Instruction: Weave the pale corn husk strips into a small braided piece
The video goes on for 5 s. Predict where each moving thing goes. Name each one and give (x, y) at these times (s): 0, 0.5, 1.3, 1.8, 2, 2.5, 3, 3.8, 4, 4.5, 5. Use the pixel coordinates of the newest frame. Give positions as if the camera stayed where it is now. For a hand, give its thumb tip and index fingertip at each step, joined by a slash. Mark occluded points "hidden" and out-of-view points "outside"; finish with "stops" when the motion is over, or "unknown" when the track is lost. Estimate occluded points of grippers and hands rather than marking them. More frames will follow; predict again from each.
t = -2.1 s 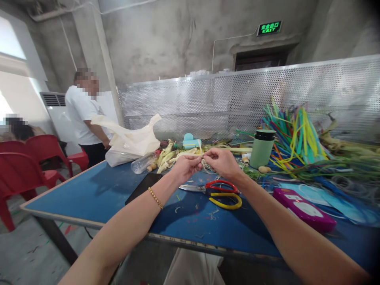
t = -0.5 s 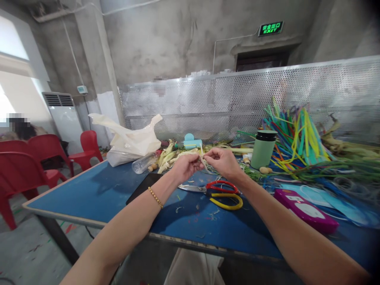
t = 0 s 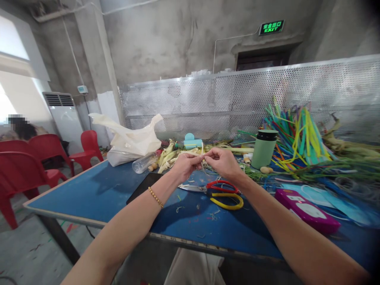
pale corn husk strips braid: (203, 158) (203, 158) (207, 168) (207, 169) (207, 169) (208, 168) (206, 161) stops
left hand: (207, 157)/(204, 162) (207, 158)/(204, 160) (212, 172)/(207, 176) (213, 169)/(206, 172) (213, 170)/(205, 174) (211, 167)/(206, 168) (206, 160)/(204, 161) (209, 165)/(206, 166) (209, 165)/(206, 166) (208, 166)/(205, 167) (211, 168)/(205, 169)
right hand: (206, 158)/(204, 159) (205, 158)/(203, 160) (207, 164)/(206, 167) (206, 162)/(207, 165) (205, 162)/(206, 165) (210, 152)/(208, 156) (205, 155)/(208, 160) (207, 158)/(208, 163) (206, 158)/(208, 163) (211, 150)/(210, 150) (208, 164)/(207, 165)

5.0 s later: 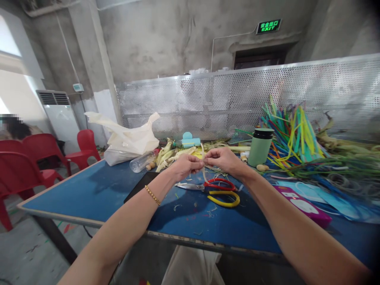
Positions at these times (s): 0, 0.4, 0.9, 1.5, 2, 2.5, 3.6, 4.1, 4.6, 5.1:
pale corn husk strips braid: (204, 162) (203, 164) (202, 165) (201, 164) (201, 162) (200, 160) (199, 155) stops
left hand: (208, 165)/(203, 167) (208, 168)/(202, 169) (207, 171)/(202, 170) (203, 165)/(199, 165) (203, 162)/(199, 163) (204, 160)/(200, 162) (203, 158)/(201, 157) (204, 159)/(203, 158) (204, 156)/(200, 157) (204, 157)/(200, 157)

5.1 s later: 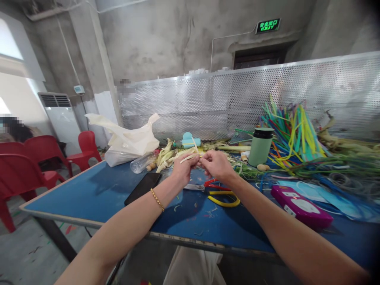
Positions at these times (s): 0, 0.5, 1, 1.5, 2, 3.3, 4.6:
right hand: (200, 161)/(202, 164) (200, 161)/(202, 166) (199, 161)/(201, 166) (203, 157)/(199, 152) (205, 156)/(204, 159) (203, 154)/(205, 156) (204, 153)/(206, 155)

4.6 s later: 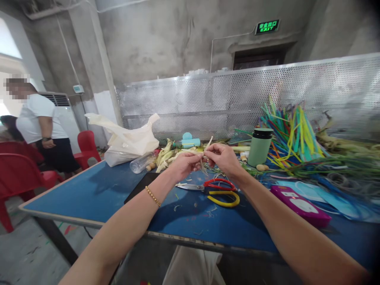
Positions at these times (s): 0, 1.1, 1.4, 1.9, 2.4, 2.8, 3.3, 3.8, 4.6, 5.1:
pale corn husk strips braid: (202, 156) (202, 161) (202, 164) (203, 161) (203, 164) (204, 164) (203, 161) (200, 156) stops
left hand: (204, 157)/(205, 159) (210, 167)/(207, 170) (210, 168)/(207, 170) (204, 164)/(204, 162) (205, 166)/(202, 164) (207, 165)/(202, 163) (204, 161)/(205, 161) (203, 157)/(202, 156) stops
right hand: (204, 153)/(206, 155) (204, 160)/(203, 162) (202, 160)/(202, 163) (207, 157)/(204, 159) (206, 163)/(206, 167) (207, 163)/(205, 166) (207, 157)/(207, 159) (202, 157)/(200, 159) (200, 157)/(202, 161) (200, 158)/(203, 162)

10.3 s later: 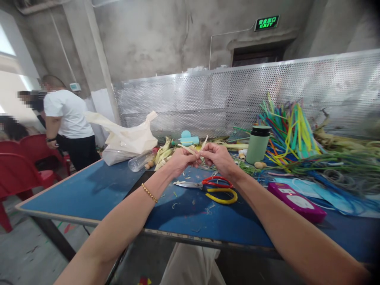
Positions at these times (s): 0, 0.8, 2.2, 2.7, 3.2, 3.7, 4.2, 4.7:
right hand: (200, 151)/(204, 154) (199, 153)/(202, 156) (199, 156)/(199, 160) (198, 155)/(202, 160) (201, 153)/(205, 155) (197, 152)/(200, 157) stops

